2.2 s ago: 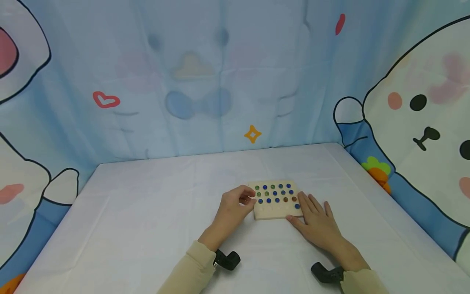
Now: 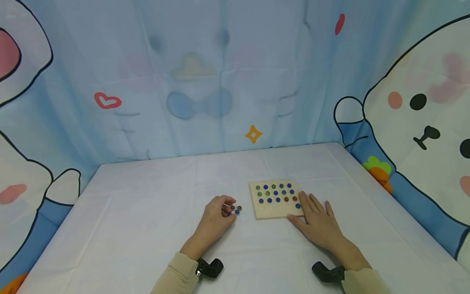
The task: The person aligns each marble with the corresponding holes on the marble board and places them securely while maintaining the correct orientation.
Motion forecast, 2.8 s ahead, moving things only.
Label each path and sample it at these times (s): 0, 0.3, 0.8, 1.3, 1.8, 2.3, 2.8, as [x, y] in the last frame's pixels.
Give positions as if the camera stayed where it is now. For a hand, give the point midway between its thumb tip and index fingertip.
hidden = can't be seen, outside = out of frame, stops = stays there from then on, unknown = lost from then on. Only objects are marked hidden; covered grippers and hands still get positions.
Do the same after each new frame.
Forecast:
blue glass marble: [228, 214] [228, 214] [232, 211] [235, 208] [238, 205] [246, 204] [255, 203]
left hand: [248, 207] [248, 208] [248, 206] [250, 205] [255, 204] [262, 203] [268, 202]

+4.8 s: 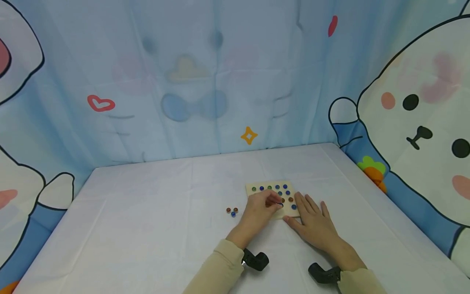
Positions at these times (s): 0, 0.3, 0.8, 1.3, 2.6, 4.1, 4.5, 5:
left hand: [293, 201] [296, 202] [296, 203] [296, 204] [293, 202] [257, 198] [249, 198] [242, 202]

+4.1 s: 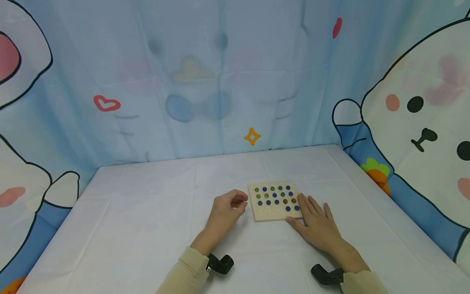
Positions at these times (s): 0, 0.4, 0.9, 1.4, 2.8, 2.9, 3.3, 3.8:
red-amber glass marble: [232, 210] [232, 210] [232, 210] [233, 211] [233, 208] [234, 207] [238, 204] [243, 204]
left hand: [260, 199] [252, 198] [244, 202] [246, 205] [248, 205] [248, 204] [252, 201] [257, 201]

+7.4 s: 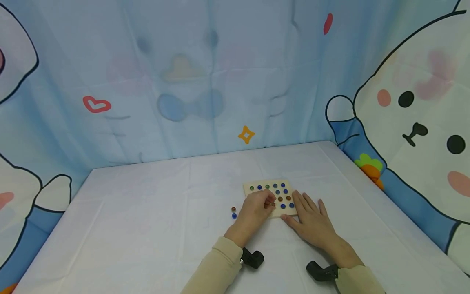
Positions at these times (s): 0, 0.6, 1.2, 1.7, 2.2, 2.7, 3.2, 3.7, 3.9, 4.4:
red-amber glass marble: [234, 209] [234, 209] [234, 209] [234, 209] [234, 209] [234, 208] [234, 207] [236, 204] [238, 202] [245, 199]
left hand: [286, 202] [285, 200] [276, 195] [263, 195] [250, 195] [248, 201] [248, 202] [251, 200] [253, 198] [260, 196]

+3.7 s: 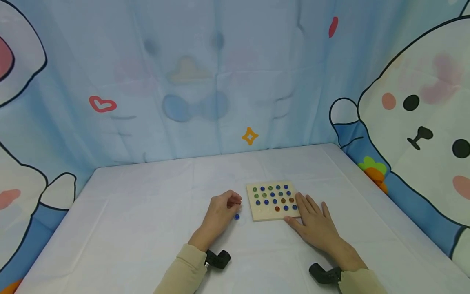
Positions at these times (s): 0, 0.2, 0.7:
red-amber glass marble: [239, 205] [241, 203] [248, 200]
left hand: [254, 201] [256, 199] [263, 197]

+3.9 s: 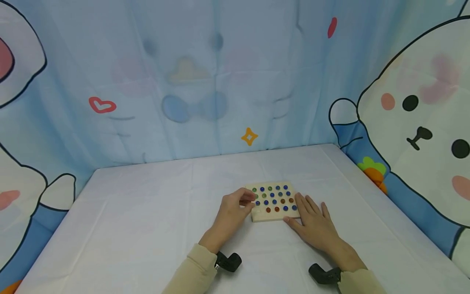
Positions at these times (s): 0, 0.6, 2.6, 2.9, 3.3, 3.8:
blue glass marble: [236, 217] [236, 217] [237, 212] [240, 207] [243, 205] [252, 203]
left hand: [267, 199] [257, 200] [253, 208] [254, 205] [258, 202] [266, 201]

